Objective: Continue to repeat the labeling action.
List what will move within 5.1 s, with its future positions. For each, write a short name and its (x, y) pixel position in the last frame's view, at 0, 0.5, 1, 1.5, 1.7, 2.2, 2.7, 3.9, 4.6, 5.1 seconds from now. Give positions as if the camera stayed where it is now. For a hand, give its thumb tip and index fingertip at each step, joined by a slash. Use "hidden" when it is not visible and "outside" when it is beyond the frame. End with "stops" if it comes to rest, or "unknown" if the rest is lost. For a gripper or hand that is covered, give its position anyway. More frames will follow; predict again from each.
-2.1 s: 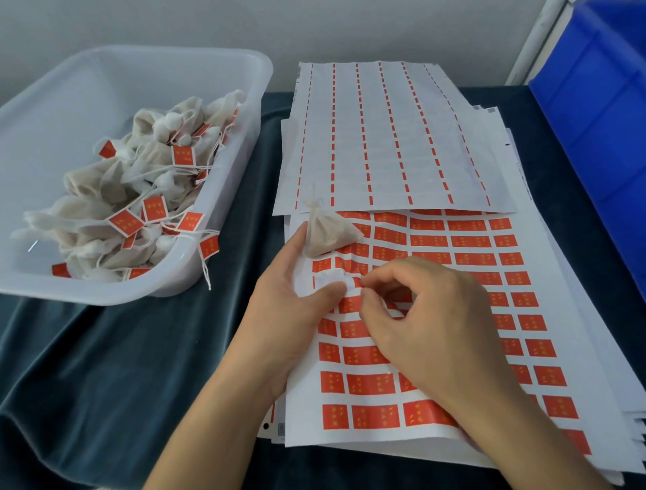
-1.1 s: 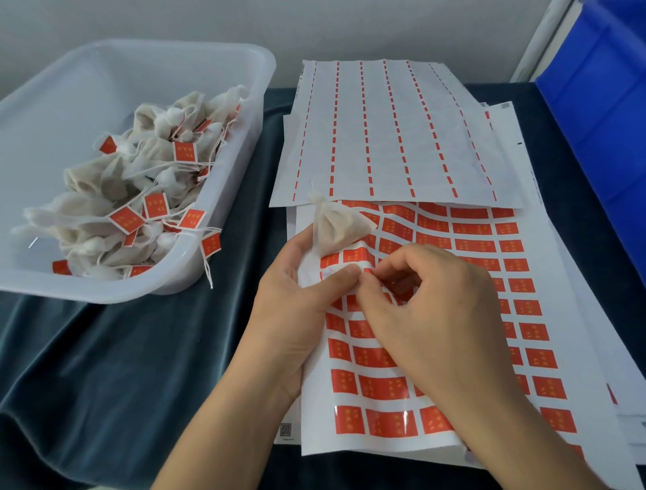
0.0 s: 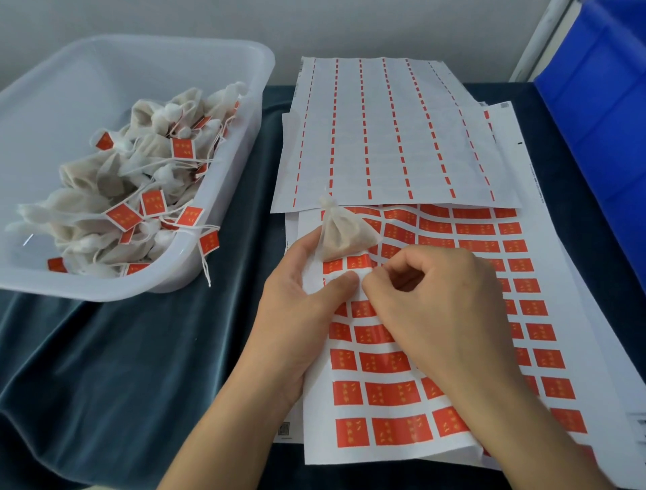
white tea bag pouch: (344, 231) (344, 231) (334, 235) (364, 209) (371, 219) (370, 219) (374, 223) (376, 226) stops
red sticker label: (388, 256) (406, 240) (422, 224) (397, 177) (402, 177) (410, 189) (405, 183) (393, 185) (379, 179) (381, 180)
sheet of red stickers: (449, 328) (423, 335) (418, 327) stops
left hand: (361, 268)/(335, 225) (342, 258)/(326, 215) (349, 225)/(326, 215) (355, 191)/(354, 194) (371, 190)/(366, 202) (368, 178)/(375, 188) (371, 179)/(383, 187) (379, 187)/(389, 193) (370, 180)/(374, 193) (374, 182)/(377, 194)
right hand: (364, 266)/(373, 285) (377, 266)/(387, 282) (439, 208)/(425, 228) (403, 189)/(390, 182) (407, 198)/(401, 181) (413, 187)/(399, 184) (407, 185)/(397, 180) (393, 190)/(390, 185) (391, 191)/(381, 191) (396, 189)/(386, 190)

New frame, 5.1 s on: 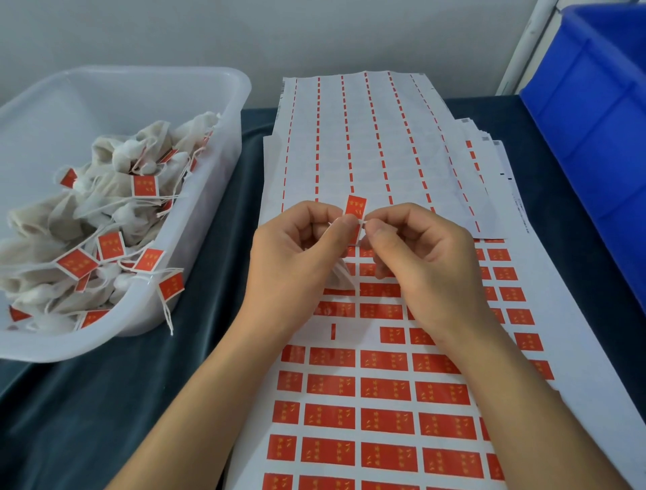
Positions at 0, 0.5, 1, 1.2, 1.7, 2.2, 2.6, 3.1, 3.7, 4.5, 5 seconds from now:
white tea bag pouch: (340, 276) (316, 251) (326, 245) (329, 243) (337, 239) hidden hidden hidden (317, 238) (335, 239) (318, 280)
red sticker label: (355, 210) (367, 216) (354, 226) (362, 235) (373, 236) (364, 240) (364, 239) (360, 232) (365, 233) (364, 243) (351, 235)
left hand: (348, 213)/(352, 226) (359, 229)/(344, 219) (354, 226)/(354, 208) (349, 216)/(361, 212) (359, 220)/(368, 228) (358, 224)/(372, 234) (357, 223)/(372, 233) (349, 219)/(366, 227) (346, 219)/(356, 233) (358, 229)/(359, 237) (324, 238)/(324, 233)
right hand: (371, 221)/(361, 222) (376, 219)/(368, 224) (380, 213)/(380, 217) (381, 210)/(381, 214) (384, 209)/(378, 210) (384, 212)/(379, 215) (384, 213)/(378, 215) (363, 232)/(366, 212) (360, 239)/(358, 212) (369, 227)/(363, 229) (357, 222)/(356, 221)

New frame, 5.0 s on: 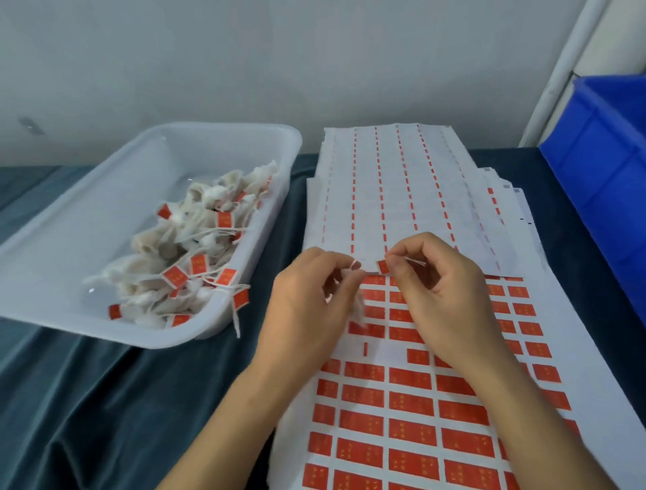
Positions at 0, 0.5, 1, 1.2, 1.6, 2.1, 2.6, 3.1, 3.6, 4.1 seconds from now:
white tea bag pouch: (356, 301) (76, 203) (141, 239) stops
red sticker label: (384, 267) (154, 220) (213, 219) hidden hidden hidden hidden hidden (163, 232) (163, 232)
white tea bag pouch: hidden hidden hidden hidden hidden outside outside outside (421, 258) (372, 256)
left hand: (361, 268)/(361, 263) (103, 202)/(102, 182) (156, 220)/(146, 203) (239, 193)/(235, 183) (467, 295)/(480, 270) (483, 319)/(467, 284) (483, 333)/(454, 307) (488, 309)/(471, 273) (436, 247)/(410, 197) (374, 238)/(375, 244)
right hand: (390, 256)/(388, 256) (121, 201)/(107, 202) (206, 198)/(204, 204) (298, 177)/(300, 189) (457, 289)/(448, 276) (575, 199)/(573, 218) outside outside (401, 215)/(394, 230) (403, 233)/(397, 237)

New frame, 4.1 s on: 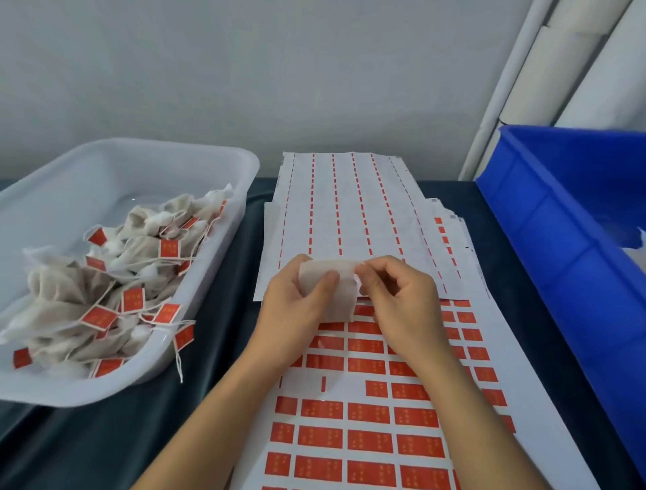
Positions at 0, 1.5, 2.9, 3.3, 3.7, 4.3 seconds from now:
white tea bag pouch: (331, 288) (359, 307) (344, 297) (344, 298) (342, 290) (329, 280)
left hand: (333, 267)/(334, 273) (355, 289)/(361, 331) (356, 289)/(357, 303) (353, 288)/(355, 299) (352, 279)/(354, 286) (335, 271)/(341, 285)
right hand: (361, 263)/(356, 267) (431, 239)/(422, 244) (362, 268)/(356, 270) (359, 268)/(352, 270) (364, 266)/(356, 267) (357, 268)/(350, 270)

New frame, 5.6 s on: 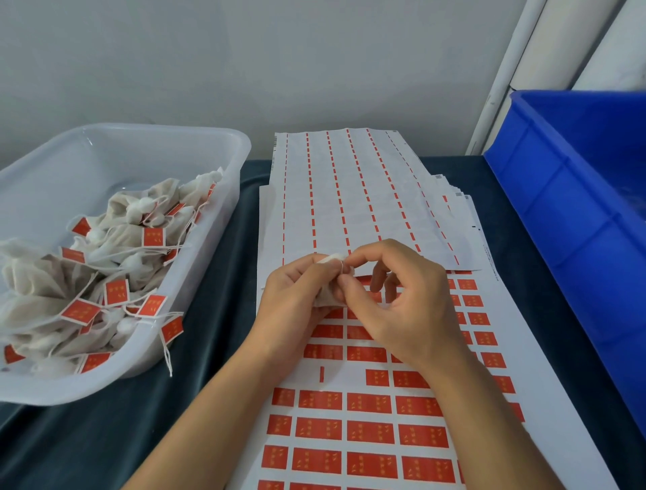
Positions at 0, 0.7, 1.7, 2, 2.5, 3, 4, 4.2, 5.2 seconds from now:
sheet of red stickers: (390, 380) (390, 380) (390, 380) (390, 380) (390, 380) (390, 380) (390, 380) (390, 380) (405, 390)
white tea bag pouch: (329, 283) (332, 288) (338, 285) (329, 286) (331, 294) (331, 316) (356, 333) (371, 339) (370, 339)
left hand: (337, 261)/(354, 280) (340, 263)/(352, 288) (350, 259)/(358, 284) (347, 266)/(357, 288) (340, 263)/(358, 287) (341, 264)/(345, 284) (355, 271)/(360, 283) (369, 278)/(372, 289) (367, 281)/(369, 294)
right hand: (340, 280)/(346, 261) (349, 272)/(348, 266) (393, 243)/(394, 244) (388, 246)/(390, 246) (388, 246)/(388, 247) (376, 250)/(380, 258) (360, 373)/(400, 358) (367, 371)/(398, 356) (371, 362)/(389, 359)

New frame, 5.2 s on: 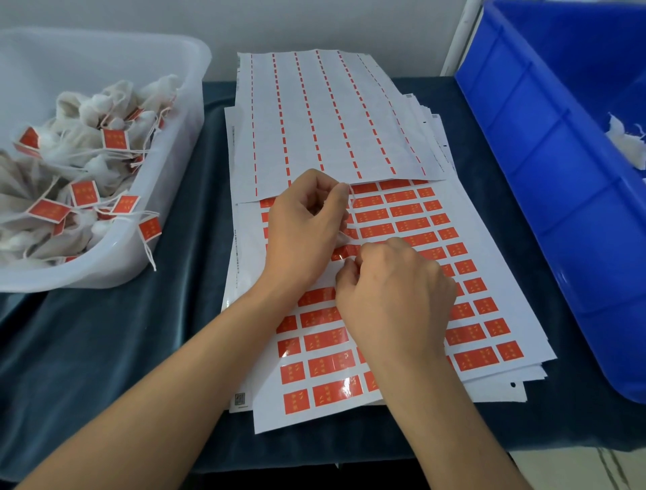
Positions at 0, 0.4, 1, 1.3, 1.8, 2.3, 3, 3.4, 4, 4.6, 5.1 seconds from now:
sheet of red stickers: (373, 281) (375, 281) (373, 279) (373, 279) (373, 279) (373, 279) (372, 276) (373, 276) (372, 267) (370, 273) (366, 279)
white tea bag pouch: (342, 237) (341, 237) (340, 237) (340, 236) (335, 212) (330, 238) (332, 236) (332, 236) (332, 236) hidden hidden
left hand: (338, 183)/(341, 196) (338, 182)/(341, 194) (338, 181)/(342, 193) (338, 180)/(341, 194) (359, 212)/(358, 206) (356, 252)/(361, 214) (355, 246)/(356, 241) (357, 239)/(362, 226) (347, 248)/(358, 211) (342, 252)/(351, 248) (339, 252)/(349, 251)
right hand: (343, 256)/(360, 256) (346, 253)/(362, 257) (337, 261)/(363, 252) (343, 256)/(363, 254) (357, 261)/(373, 257) (344, 272)/(366, 255) (353, 267)/(366, 256) (357, 261)/(366, 258) (357, 253)/(361, 246) (350, 268)/(360, 262) (330, 276)/(352, 272)

